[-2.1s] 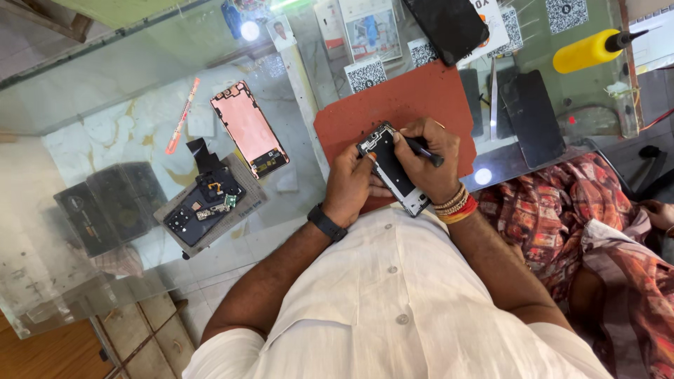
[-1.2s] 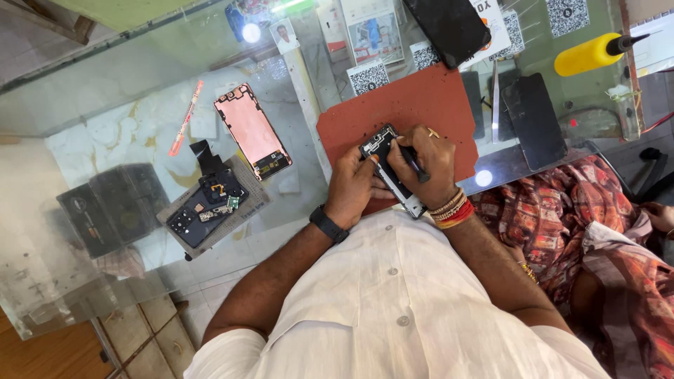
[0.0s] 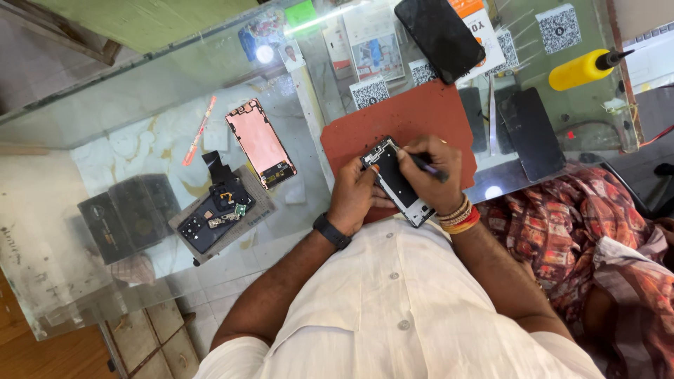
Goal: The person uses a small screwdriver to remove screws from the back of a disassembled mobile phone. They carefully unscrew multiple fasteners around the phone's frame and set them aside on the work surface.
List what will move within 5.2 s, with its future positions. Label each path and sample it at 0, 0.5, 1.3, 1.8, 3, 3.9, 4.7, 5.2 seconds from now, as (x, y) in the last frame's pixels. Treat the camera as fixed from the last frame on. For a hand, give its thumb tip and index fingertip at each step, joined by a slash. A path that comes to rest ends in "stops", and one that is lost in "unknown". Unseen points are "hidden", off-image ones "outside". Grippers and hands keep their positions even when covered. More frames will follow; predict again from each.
small blue and black screwdriver: (423, 164) (435, 138) (424, 138) (437, 150) (415, 162) (418, 159) (416, 163) (416, 165)
left hand: (375, 166)/(383, 167) (383, 174)/(388, 171) (379, 173)/(383, 175) (375, 172)/(380, 172) (374, 163)/(374, 156) stops
right hand: (401, 153)/(407, 152) (408, 151)/(408, 132) (400, 140)/(399, 135) (468, 123)/(432, 136) (392, 155)/(401, 150) stops

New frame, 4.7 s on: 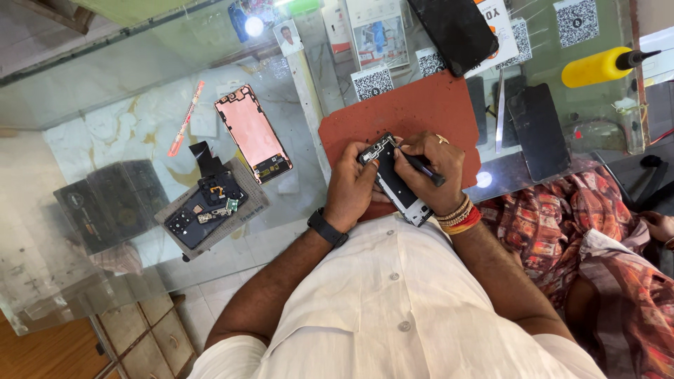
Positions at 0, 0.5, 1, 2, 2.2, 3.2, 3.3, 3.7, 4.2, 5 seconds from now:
small blue and black screwdriver: (420, 165) (420, 167) (418, 168) (409, 152) (406, 159) (423, 171) (450, 158) (466, 134) (497, 139) (414, 162)
right hand: (397, 153)/(409, 152) (397, 155)/(408, 154) (394, 155)/(406, 154) (397, 151)/(395, 143) (396, 151)/(392, 144) (414, 158)/(416, 160) (435, 145)/(436, 151) (443, 129)/(453, 119) (509, 121)/(476, 119) (389, 155)/(393, 151)

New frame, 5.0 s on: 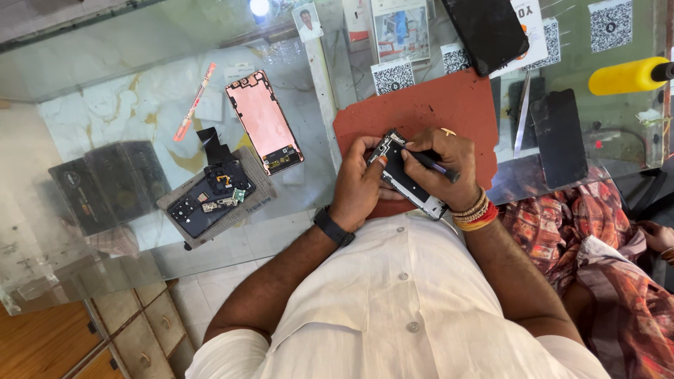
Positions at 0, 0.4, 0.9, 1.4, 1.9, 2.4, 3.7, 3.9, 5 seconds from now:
small blue and black screwdriver: (432, 163) (431, 162) (433, 166) (502, 139) (460, 123) (456, 136) (473, 144) (502, 138) (485, 180)
right hand: (406, 154)/(412, 150) (405, 150)/(412, 147) (407, 155)/(415, 153) (476, 114)/(483, 114) (444, 108)/(454, 114) (441, 122)/(447, 133) (448, 126)/(466, 132) (465, 121)/(497, 120) (464, 155)/(480, 168)

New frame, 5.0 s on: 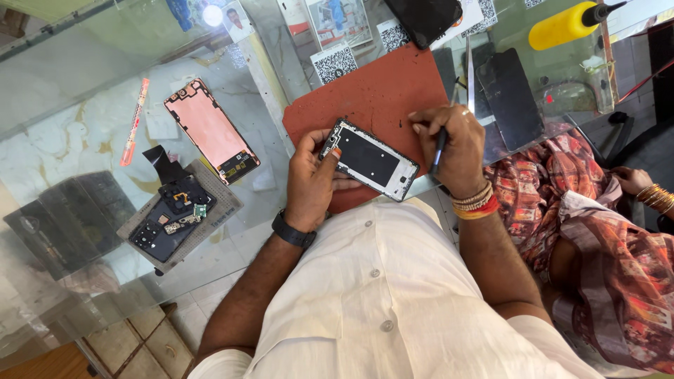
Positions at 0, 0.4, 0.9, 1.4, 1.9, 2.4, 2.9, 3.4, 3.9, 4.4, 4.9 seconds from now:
small blue and black screwdriver: (441, 142) (428, 132) (458, 146) (448, 159) (442, 163) (440, 161) (443, 164) (437, 174) (464, 138) (384, 184) (426, 159)
left hand: (334, 148)/(338, 133) (340, 148)/(330, 132) (379, 147)/(385, 139) (389, 160)/(392, 153) (387, 160)/(384, 158) (381, 159)/(381, 158) (374, 146)/(386, 147) (372, 149)/(385, 150) (311, 155)/(307, 146) (339, 157)/(336, 132) (358, 175)/(364, 138)
right hand: (418, 122)/(434, 131) (409, 124)/(423, 130) (415, 143)/(440, 132) (406, 154)/(431, 143) (397, 159)/(427, 148) (402, 158)/(422, 146) (413, 144)/(437, 153) (408, 145)/(433, 156) (452, 103)/(457, 122) (364, 156)/(378, 164) (396, 140)/(419, 149)

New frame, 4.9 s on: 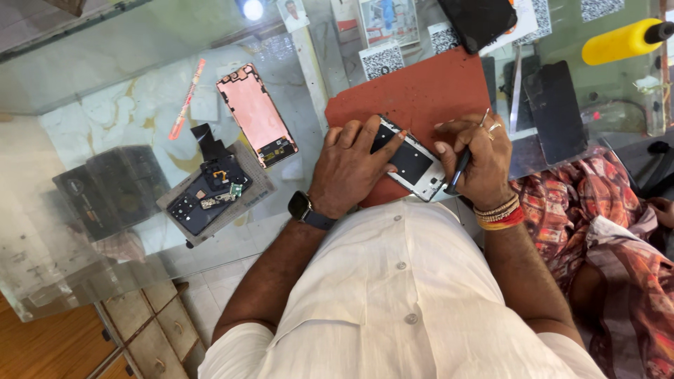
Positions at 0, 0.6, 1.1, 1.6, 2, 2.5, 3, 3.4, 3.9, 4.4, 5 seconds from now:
small blue and black screwdriver: (464, 160) (464, 184) (438, 179) (442, 180) (475, 179) (416, 155) (416, 153) (412, 158) (410, 161) (411, 161) (401, 170)
left hand: (392, 170)/(403, 134) (397, 175)/(402, 136) (361, 140)/(355, 125) (384, 140)/(374, 124) (378, 140)/(384, 136) (376, 137)/(382, 136) (372, 132)/(384, 132) stops
right hand: (436, 139)/(459, 150) (442, 154)/(461, 173) (398, 188)/(438, 165) (403, 183)/(441, 163) (448, 150)/(432, 146) (392, 147)/(399, 140) (390, 145)/(399, 140) (389, 152)/(396, 145) (386, 153)/(396, 149) (390, 156)/(395, 147) (384, 156)/(393, 156)

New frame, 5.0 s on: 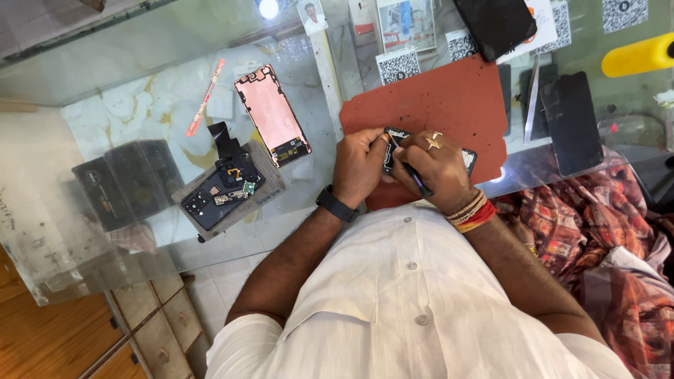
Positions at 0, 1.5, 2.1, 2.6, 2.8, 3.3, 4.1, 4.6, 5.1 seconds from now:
black and silver phone frame: (429, 157) (426, 160) (427, 161) (421, 163) (420, 164) (416, 167) (423, 165) stops
small blue and black screwdriver: (413, 173) (430, 162) (432, 159) (411, 129) (401, 133) (383, 131) (442, 106) (467, 133) (487, 176)
left hand: (385, 135)/(398, 135) (388, 139)/(399, 137) (388, 139)/(400, 137) (388, 141)/(399, 137) (386, 141)/(398, 139) (382, 149)/(392, 148) (385, 144)/(398, 138) (383, 143)/(394, 137) (391, 144)/(401, 135)
right hand: (396, 158)/(406, 158) (406, 155)/(415, 150) (407, 148)/(416, 145) (404, 136)/(409, 129) (394, 138)/(404, 135) (386, 143)/(396, 131) (440, 116)/(440, 107) (461, 123)/(453, 110) (476, 164)/(470, 139)

